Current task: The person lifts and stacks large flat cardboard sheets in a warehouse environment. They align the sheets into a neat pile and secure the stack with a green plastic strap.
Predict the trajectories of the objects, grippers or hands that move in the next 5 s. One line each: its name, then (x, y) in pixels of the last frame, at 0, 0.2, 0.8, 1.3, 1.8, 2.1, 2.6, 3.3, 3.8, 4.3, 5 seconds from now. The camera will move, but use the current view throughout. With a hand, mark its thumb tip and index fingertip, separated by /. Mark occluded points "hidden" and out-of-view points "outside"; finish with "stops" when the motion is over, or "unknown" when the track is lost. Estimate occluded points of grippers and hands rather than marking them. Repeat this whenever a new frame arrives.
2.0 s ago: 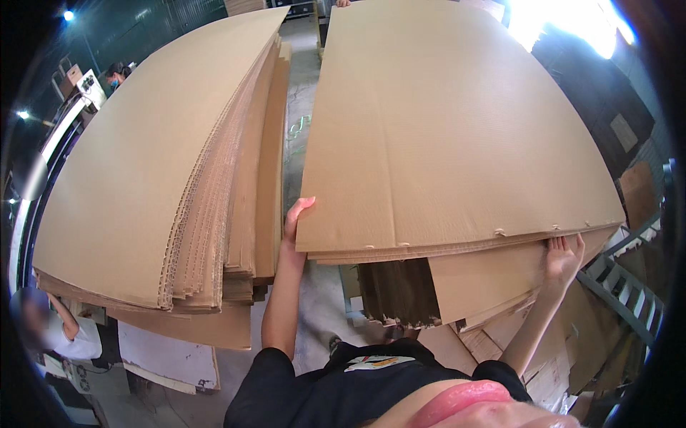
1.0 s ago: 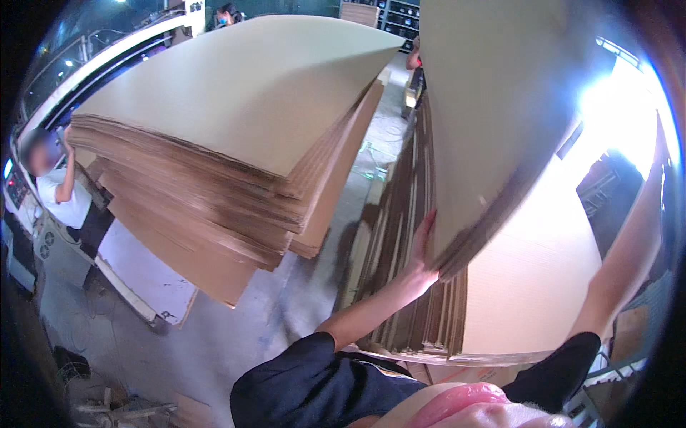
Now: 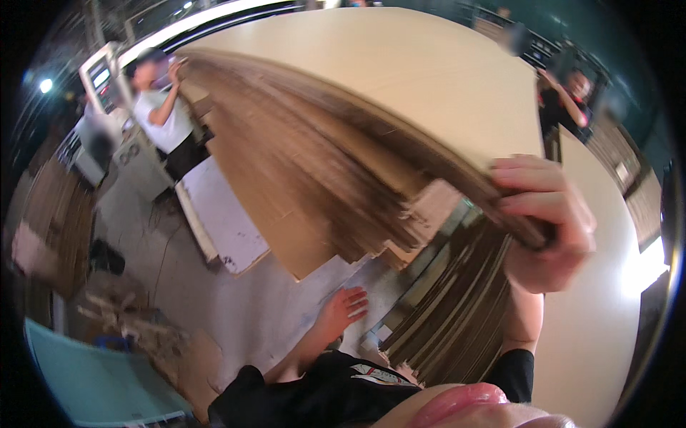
bundle of large cardboard sheets: (407, 80) (381, 77) (387, 67) (387, 67) (387, 67) (387, 67) (387, 67) hidden hidden hidden hidden
bundle of large cardboard sheets: (584, 289) (584, 289) (584, 289) (583, 329) (580, 336) (571, 344) (573, 354) (594, 325) stops
large flat cardboard sheet: hidden hidden hidden hidden hidden hidden hidden (516, 360) (516, 360) (526, 335) (529, 330)
left hand: (344, 287)/(362, 287) (338, 273)/(354, 270) (438, 314)/(444, 311) (493, 374)/(499, 334) (487, 363)/(497, 332) (489, 361)/(498, 330) (489, 353)/(497, 323) (483, 333)/(493, 311) (489, 342)/(497, 317) (470, 334)/(473, 331) (478, 346)/(483, 333)
right hand: (565, 269)/(509, 182) (526, 221)/(458, 151) (470, 355)/(483, 313) outside outside outside outside (495, 417)/(513, 424) (497, 421)/(513, 427) (499, 422)/(514, 427) unknown

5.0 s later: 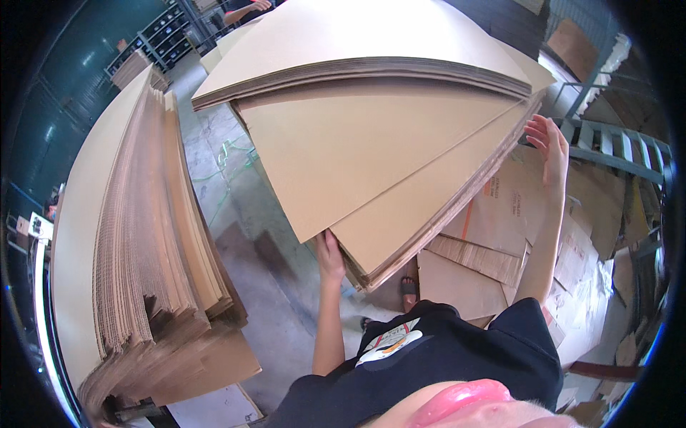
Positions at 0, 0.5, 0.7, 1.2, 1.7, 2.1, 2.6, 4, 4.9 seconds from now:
bundle of large cardboard sheets: (364, 41) (354, 37) (341, 34) (325, 28) (288, 40) (288, 40) (288, 40) (403, 90) (329, 124)
large flat cardboard sheet: (364, 139) (346, 134) (349, 132) (363, 124) (370, 100) (334, 112) (355, 103) (212, 231) (212, 231)
left hand: (327, 230)/(322, 217) (281, 230)/(272, 210) (270, 216)/(262, 199) (298, 209)/(286, 190) (295, 208)/(285, 190) (290, 205)/(290, 187) (263, 223)/(257, 209) (353, 178)/(364, 162) (230, 274)/(243, 255)
right hand: (547, 119)/(533, 116) (519, 67)/(517, 67) (514, 70)/(509, 71) (309, 88)/(307, 88) (343, 196)/(337, 174) (422, 152)/(434, 126) (443, 199)/(430, 169) (514, 64)/(513, 70) (519, 136)/(513, 137)

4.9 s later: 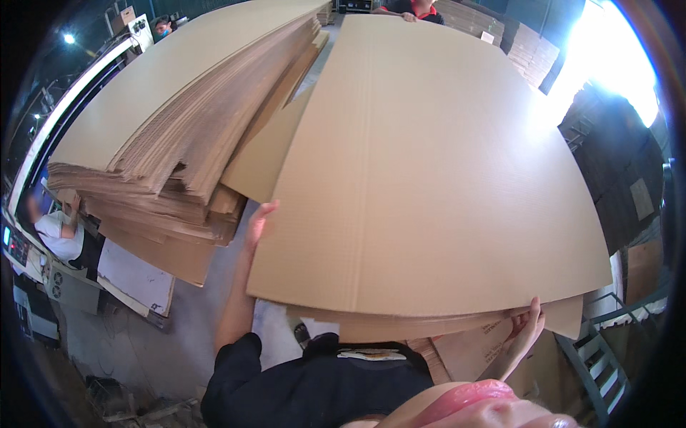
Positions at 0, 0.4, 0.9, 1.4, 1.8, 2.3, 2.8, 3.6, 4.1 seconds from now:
bundle of large cardboard sheets: (429, 171) (385, 137) (408, 98) (407, 32) (189, 6) (144, 70) (138, 78) (138, 78) hidden
large flat cardboard sheet: (263, 155) (263, 155) (263, 155) (263, 155) (263, 155) (263, 155) (401, 173) (469, 189) (450, 202)
left hand: (268, 197)/(288, 194) (253, 180)/(270, 183) (265, 177)/(282, 174) (301, 143)/(312, 134) (241, 72)/(264, 49) (215, 148)/(241, 133) (244, 215)/(244, 194) (382, 313)/(397, 294) (380, 302)/(384, 273)
right hand: (538, 299)/(535, 297) (505, 271)/(504, 273) (571, 221)/(582, 218) unknown

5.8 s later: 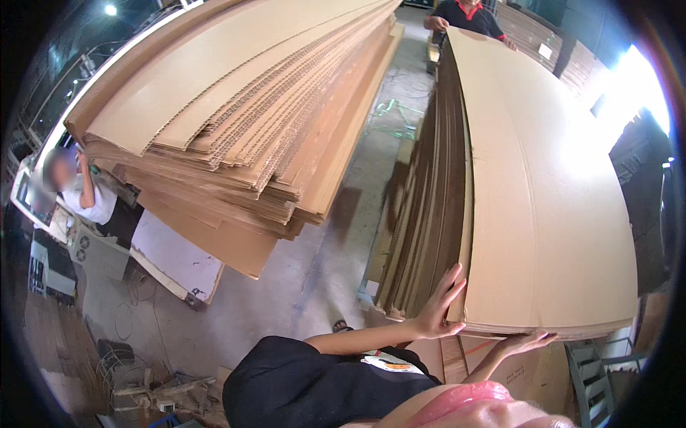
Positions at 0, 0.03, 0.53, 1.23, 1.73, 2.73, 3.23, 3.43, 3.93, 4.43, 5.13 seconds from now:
large flat cardboard sheet: (536, 187) (540, 185) (552, 192) (532, 199) (532, 199) (532, 199) (532, 199) (539, 233) (547, 234) (541, 214) (540, 220)
left hand: (463, 325)/(463, 277) (464, 324)/(464, 278) (463, 319)/(458, 272) (465, 329)/(458, 268) (460, 324)/(454, 267) (446, 317)/(448, 272) (403, 223)/(419, 215) (439, 245)/(453, 235) (420, 212)/(433, 211) (494, 263)/(469, 223) (475, 275)/(456, 239)
right hand: (550, 330)/(557, 332) (549, 332)/(557, 332) (548, 328)/(558, 329) (535, 307)/(546, 298) (536, 320)/(540, 311) (543, 332)/(539, 327) (540, 336)/(538, 329) (540, 341)/(538, 332) unknown

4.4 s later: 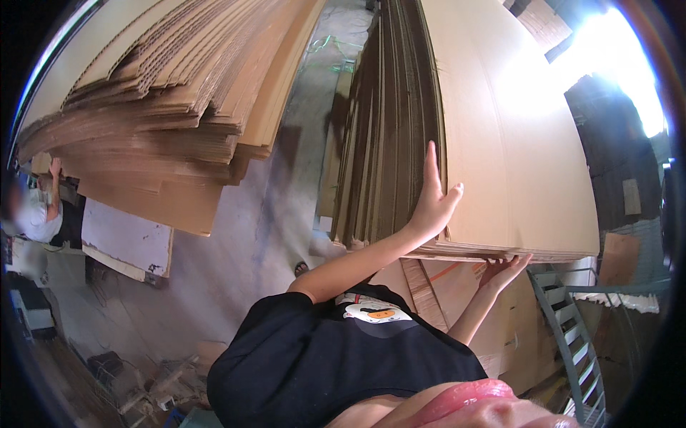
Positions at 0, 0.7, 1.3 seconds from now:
large flat cardboard sheet: (509, 134) (507, 141) (499, 152)
left hand: (460, 185)/(429, 144) (442, 196)/(415, 161) (428, 243)/(416, 193)
right hand: (531, 256)/(520, 245) (527, 252)/(518, 246) (526, 243)/(516, 237)

